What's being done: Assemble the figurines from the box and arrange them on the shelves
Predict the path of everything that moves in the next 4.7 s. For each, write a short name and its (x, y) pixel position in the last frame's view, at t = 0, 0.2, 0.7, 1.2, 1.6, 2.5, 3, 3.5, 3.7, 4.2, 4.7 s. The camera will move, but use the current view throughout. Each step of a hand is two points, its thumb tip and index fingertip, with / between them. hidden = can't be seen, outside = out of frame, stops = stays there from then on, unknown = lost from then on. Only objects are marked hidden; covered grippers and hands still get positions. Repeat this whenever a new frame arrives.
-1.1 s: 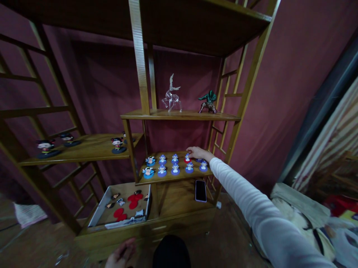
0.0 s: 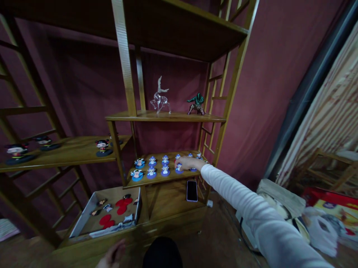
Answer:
left hand: (128, 244)/(129, 239) (164, 203)/(167, 194) (182, 174)/(178, 162) (181, 173)/(177, 163) (181, 173)/(177, 165) (182, 172)/(178, 163) (182, 199)/(178, 182) (171, 244)/(172, 225) (173, 245)/(175, 228) (172, 240)/(175, 227) (171, 245)/(177, 231)
right hand: (182, 170)/(176, 168) (182, 169)/(175, 166) (183, 169)/(178, 168) (183, 169)/(177, 166) (183, 164)/(177, 159) (205, 171)/(201, 168) (194, 170)/(198, 169) (192, 171)/(196, 169) (192, 172)/(196, 169) (207, 155)/(205, 154) (194, 152)/(192, 148)

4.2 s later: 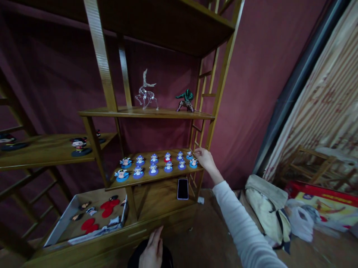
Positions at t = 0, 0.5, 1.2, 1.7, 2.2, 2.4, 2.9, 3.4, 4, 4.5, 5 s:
left hand: (159, 241)/(163, 228) (158, 247)/(164, 232) (157, 248)/(164, 236) (157, 249)/(164, 239) (158, 249)/(165, 240) (159, 250)/(166, 241) (157, 250)/(166, 241) (141, 257)/(144, 245) outside (50, 240)/(45, 238) (93, 221)/(100, 214)
right hand: (195, 154)/(194, 152) (183, 151)/(181, 147) (178, 163)/(176, 159) (178, 162)/(175, 159) (177, 163)/(175, 159) (176, 162)/(174, 158) (175, 145)/(173, 142) (193, 179)/(190, 175) (132, 242)/(129, 240) (107, 233)/(104, 235) (113, 219)/(109, 221)

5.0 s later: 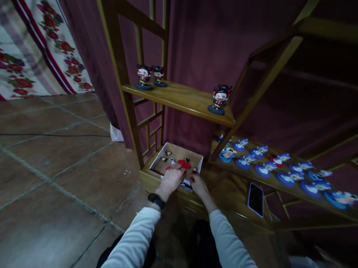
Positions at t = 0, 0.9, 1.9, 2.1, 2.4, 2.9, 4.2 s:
small white and dark figurine: hidden hidden (169, 159) (159, 156) (157, 155) (157, 154) (161, 154)
left hand: (183, 173)/(187, 170) (183, 176)/(187, 173) (173, 160)/(169, 159) (161, 154)/(158, 154) (158, 152)/(156, 152) (159, 152)/(157, 152) (164, 157)/(161, 154)
right hand: (191, 178)/(187, 178) (187, 180)/(184, 176) (191, 161)/(189, 161) (197, 160)/(196, 157) (194, 162)/(190, 157) (187, 167)/(183, 163) (177, 163)/(176, 158)

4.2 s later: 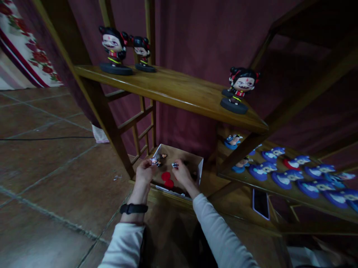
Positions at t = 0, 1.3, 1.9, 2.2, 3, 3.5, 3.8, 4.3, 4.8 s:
small white and dark figurine: (154, 162) (159, 171) stops
small black and white figurine: (175, 165) (191, 169) (186, 175) (184, 173) (184, 172) (182, 173) (181, 172) (174, 173) (177, 174)
red round base: (166, 176) (166, 176) (176, 177) stops
left hand: (158, 165)/(154, 161) (186, 172)/(185, 168) (177, 178)/(175, 176) (181, 177)/(179, 174) (181, 176)/(178, 174) (179, 176)/(177, 173) (176, 175)/(175, 174) (172, 177)/(171, 175) (175, 174)/(174, 173)
right hand: (174, 170)/(172, 164) (191, 171)/(192, 167) (186, 177)/(185, 169) (185, 176)/(183, 168) (186, 174)/(183, 165) (185, 175)/(182, 165) (183, 175)/(179, 167) (180, 176)/(178, 167) (183, 174)/(179, 169)

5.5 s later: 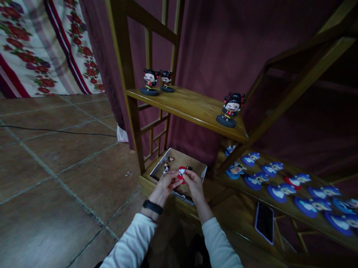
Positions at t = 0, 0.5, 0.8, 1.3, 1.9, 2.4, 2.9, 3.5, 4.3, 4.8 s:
small black and white figurine: (182, 172) (179, 174) (182, 173) (185, 176) (184, 171) (181, 172) (180, 172) (185, 180) (190, 228) (188, 241)
red round base: (181, 177) (179, 178) (183, 176) (186, 172) (182, 177) (181, 178) (179, 180) (184, 187) (190, 239) (189, 236)
left hand: (179, 173)/(178, 173) (179, 173)/(178, 171) (181, 170)/(181, 166) (184, 172)/(185, 169) (180, 173)/(181, 170) (180, 175)/(180, 171) (183, 177)/(180, 171) (181, 183)/(181, 180) (186, 231)/(185, 227) (188, 238)/(187, 232)
right hand: (184, 175)/(183, 170) (184, 175)/(183, 171) (189, 172)/(188, 168) (190, 173)/(189, 169) (186, 174)/(185, 170) (184, 176)/(183, 171) (182, 177)/(182, 171) (188, 187)/(187, 181) (196, 237)/(194, 227) (196, 243)/(193, 228)

